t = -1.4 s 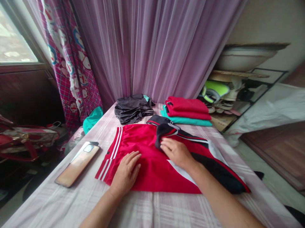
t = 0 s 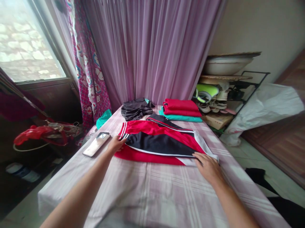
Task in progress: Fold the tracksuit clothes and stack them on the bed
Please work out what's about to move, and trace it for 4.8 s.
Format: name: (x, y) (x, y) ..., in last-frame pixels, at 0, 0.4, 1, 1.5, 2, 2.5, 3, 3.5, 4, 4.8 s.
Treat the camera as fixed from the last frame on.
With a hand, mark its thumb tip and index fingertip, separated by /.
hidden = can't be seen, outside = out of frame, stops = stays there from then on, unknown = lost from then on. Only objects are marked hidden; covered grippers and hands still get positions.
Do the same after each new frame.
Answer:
red and black tracksuit jacket with white stripes: (162, 141) (159, 141) (158, 140) (157, 142) (157, 143) (157, 141) (157, 142) (154, 144) (158, 145) (155, 145)
left hand: (127, 139)/(122, 136) (118, 140)/(118, 134) (136, 149)/(135, 142) (138, 149)/(137, 142) (138, 150)/(137, 143) (137, 149)/(137, 142) (137, 146)/(138, 143) (131, 123)/(133, 122) (129, 122)/(130, 122) (125, 137)/(131, 136)
right hand: (196, 159)/(191, 155) (201, 158)/(194, 156) (152, 140)/(151, 134) (182, 148)/(183, 143) (197, 156)/(199, 159) (152, 150)/(153, 142) (174, 142)/(172, 141) (149, 120)/(149, 113) unknown

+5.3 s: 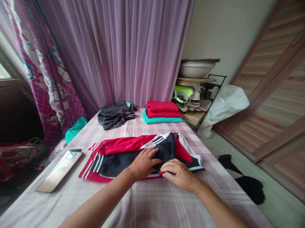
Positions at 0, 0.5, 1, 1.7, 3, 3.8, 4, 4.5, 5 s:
red and black tracksuit jacket with white stripes: (142, 157) (146, 157) (145, 157) (147, 156) (145, 151) (144, 152) (146, 150) stops
left hand: (154, 168)/(161, 162) (147, 150)/(148, 148) (133, 172)/(133, 166) (120, 137)/(121, 135) (114, 128)/(114, 126) (124, 147)/(123, 141) (125, 148)/(124, 141) (125, 147)/(123, 141) (142, 164)/(142, 156)
right hand: (162, 173)/(159, 175) (175, 147)/(169, 142) (176, 149)/(170, 141) (175, 143)/(172, 140) (157, 129)/(156, 130) (140, 143)/(139, 137) (150, 140)/(151, 136) (151, 157)/(150, 149) (164, 155)/(164, 147)

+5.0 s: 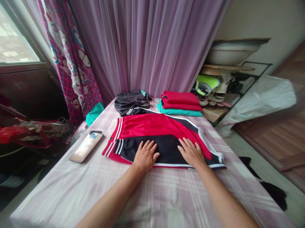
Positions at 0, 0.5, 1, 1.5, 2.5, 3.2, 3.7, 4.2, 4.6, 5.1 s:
left hand: (158, 151)/(157, 144) (128, 149)/(128, 139) (127, 148)/(128, 139) (127, 149)/(128, 139) (128, 150)/(128, 140) (124, 146)/(124, 139) (115, 138)/(111, 142) (111, 137)/(108, 138) (109, 137)/(107, 135) (135, 145)/(134, 137)
right hand: (179, 146)/(179, 139) (175, 144)/(176, 137) (183, 147)/(183, 140) (197, 131)/(200, 131) (185, 130)/(184, 126) (186, 149)/(185, 145) (191, 148)/(187, 146) (195, 147)/(192, 145) (194, 147)/(191, 145) (189, 148)/(187, 145)

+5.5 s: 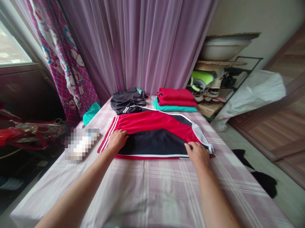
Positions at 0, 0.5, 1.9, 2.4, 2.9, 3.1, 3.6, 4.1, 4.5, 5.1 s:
left hand: (128, 136)/(128, 135) (131, 131)/(132, 129) (139, 142)/(138, 135) (139, 144)/(138, 136) (137, 145)/(137, 138) (137, 144)/(137, 139) (136, 144)/(138, 138) (138, 144)/(138, 137) (139, 144)/(138, 137) (149, 137)/(151, 134)
right hand: (187, 143)/(187, 145) (191, 142)/(191, 141) (162, 128)/(158, 127) (167, 125)/(161, 123) (166, 125)/(161, 123) (167, 126)/(161, 124) (166, 127)/(160, 125) (161, 128)/(159, 126) (148, 127)/(146, 128) (163, 126)/(158, 123)

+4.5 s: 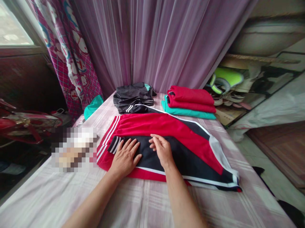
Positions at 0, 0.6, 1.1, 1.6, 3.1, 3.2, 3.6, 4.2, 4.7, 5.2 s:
left hand: (141, 155)/(141, 144) (154, 147)/(157, 143) (132, 126)/(136, 125) (149, 141)/(151, 141) (147, 142)/(149, 134) (150, 146)/(153, 139) (150, 145)/(150, 137) stops
right hand: (154, 137)/(151, 136) (173, 134)/(167, 130) (190, 138)/(181, 134) (185, 136)/(181, 137) (172, 138)/(175, 149) (172, 138)/(174, 149) (174, 139)/(172, 142) (177, 140)/(175, 138) (182, 140)/(181, 137) (174, 140)/(171, 138)

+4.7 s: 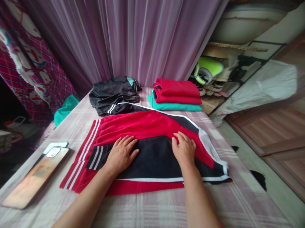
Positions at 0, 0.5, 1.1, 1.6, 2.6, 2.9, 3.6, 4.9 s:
left hand: (138, 149)/(138, 140) (139, 150)/(138, 140) (140, 150)/(139, 140) (126, 141)/(124, 134) (126, 142)/(123, 134) (126, 142)/(122, 134) (126, 142)/(122, 133) (136, 149)/(135, 138)
right hand: (173, 138)/(171, 134) (164, 140)/(161, 137) (148, 146)/(145, 143) (148, 146)/(145, 144) (148, 145)/(144, 143) (154, 142)/(151, 141) (157, 142)/(154, 141) (149, 145)/(146, 143)

